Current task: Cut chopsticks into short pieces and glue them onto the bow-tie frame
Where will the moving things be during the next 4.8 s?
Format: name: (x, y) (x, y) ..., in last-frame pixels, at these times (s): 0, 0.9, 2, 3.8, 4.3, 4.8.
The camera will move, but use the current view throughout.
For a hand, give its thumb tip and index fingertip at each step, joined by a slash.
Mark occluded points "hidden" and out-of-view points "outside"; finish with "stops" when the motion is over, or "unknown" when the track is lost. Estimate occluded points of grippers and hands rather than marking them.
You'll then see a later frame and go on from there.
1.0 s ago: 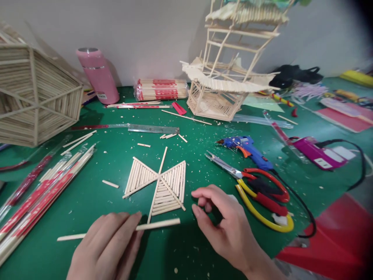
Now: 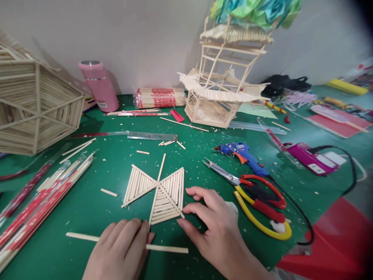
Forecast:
long wooden chopstick: (126, 243) (127, 243) (113, 166) hidden (43, 272) outside
left hand: (145, 239)/(149, 227) (144, 237)/(151, 227) (135, 161)/(130, 156) unknown
right hand: (184, 215)/(187, 215) (184, 213)/(187, 214) (199, 208)/(195, 210) (198, 222)/(190, 204) outside/(140, 277) (160, 262)/(163, 259)

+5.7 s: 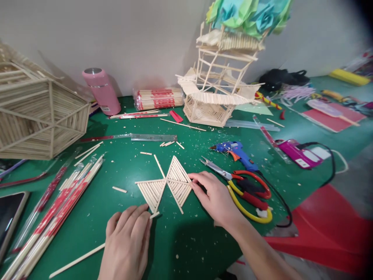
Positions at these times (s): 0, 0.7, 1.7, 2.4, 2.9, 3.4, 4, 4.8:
bow-tie stick frame: (166, 180) (166, 188) stops
long wooden chopstick: (106, 245) (109, 262) (103, 223) stops
white padding strip: (222, 210) (222, 210) (222, 210) (221, 209) (214, 195) (213, 196) (213, 196) (266, 192)
left hand: (146, 225)/(152, 216) (146, 240)/(153, 232) (143, 211)/(147, 202) (141, 209)/(146, 202) (140, 210)/(145, 202) (137, 208)/(145, 200) (138, 209)/(146, 201) (143, 210)/(146, 201)
right hand: (194, 182)/(187, 178) (196, 188)/(189, 182) (240, 181)/(237, 171) (226, 213)/(222, 190) (220, 197)/(213, 179) (250, 183)/(248, 174) (217, 185)/(211, 179) (268, 189)/(263, 192)

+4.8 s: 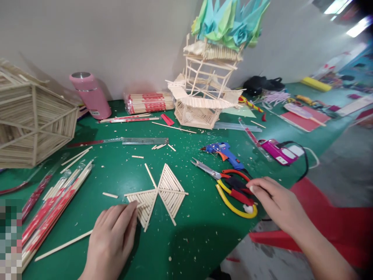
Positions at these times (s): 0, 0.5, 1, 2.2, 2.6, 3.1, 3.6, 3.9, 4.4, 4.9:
long wooden chopstick: (92, 232) (67, 248) (170, 250) (191, 251) (189, 252) (190, 258) (185, 260) (183, 262) (179, 255) (178, 253)
red and yellow scissors: (228, 185) (230, 187) (218, 195) (192, 215) (186, 213) (188, 217) (188, 219) (189, 222) (186, 218) (178, 211)
white padding strip: (252, 188) (248, 187) (238, 191) (191, 204) (190, 211) (190, 192) (200, 203) (213, 213) (215, 215) (209, 195)
left hand: (135, 214)/(138, 204) (116, 221)/(121, 208) (216, 230)/(201, 208) (189, 213)/(193, 212) (187, 210)/(187, 203) (188, 214)/(190, 208) (189, 215)/(189, 211) (190, 216)/(193, 213) (186, 207)/(187, 207) (181, 207)/(185, 210)
right hand: (252, 185)/(249, 188) (239, 185)/(237, 184) (226, 188)/(224, 187) (207, 203)/(204, 195) (208, 236)/(195, 218) (216, 207)/(200, 199) (206, 214)/(199, 211) (215, 217)/(213, 226) (220, 224)/(225, 238) (208, 202)/(213, 212)

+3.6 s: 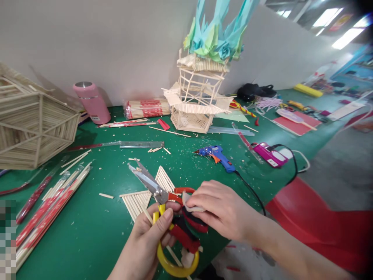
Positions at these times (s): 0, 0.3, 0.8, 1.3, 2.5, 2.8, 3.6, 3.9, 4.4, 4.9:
long wooden chopstick: (170, 250) (169, 252) (165, 246) (164, 245) (164, 243) (166, 245) (169, 244) (173, 243) (180, 233) (108, 231)
red and yellow scissors: (172, 211) (173, 213) (171, 210) (165, 203) (165, 204) (168, 208) (168, 208) (169, 208) (179, 197) (213, 185)
white padding strip: (191, 203) (203, 212) (204, 214) (197, 194) (174, 179) (179, 186) hidden hidden hidden hidden
left hand: (176, 210)/(178, 207) (177, 211)/(181, 210) (174, 203)/(176, 204) (169, 203)/(174, 207) (166, 200)/(170, 205) (171, 205)/(173, 209) (174, 207)/(175, 209) (173, 208)/(178, 205) (185, 194)/(186, 192) (145, 207)/(154, 219)
right hand: (193, 210)/(187, 208) (200, 213)/(199, 221) (205, 219)/(208, 231) (194, 198)/(198, 206) (191, 194)/(179, 189) (187, 206)/(185, 208) (189, 207)/(178, 196) (192, 208)/(182, 191) (193, 215)/(185, 181) (206, 194)/(204, 177)

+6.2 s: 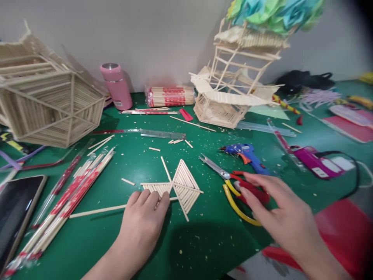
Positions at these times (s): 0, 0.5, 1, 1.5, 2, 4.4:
long wooden chopstick: (124, 207) (126, 202) (128, 189) (127, 187) (123, 183) (100, 250)
red and yellow scissors: (237, 187) (237, 187) (237, 187) (237, 187) (237, 187) (247, 188)
left hand: (162, 202)/(168, 195) (164, 200)/(169, 192) (163, 191)/(166, 187) (163, 193)/(167, 185) (163, 189)/(166, 185) (147, 221)/(148, 213)
right hand: (243, 190)/(240, 178) (180, 194)/(174, 194) (189, 186)/(181, 183) (188, 186)/(180, 183) (187, 186)/(180, 183) (251, 199)/(249, 181)

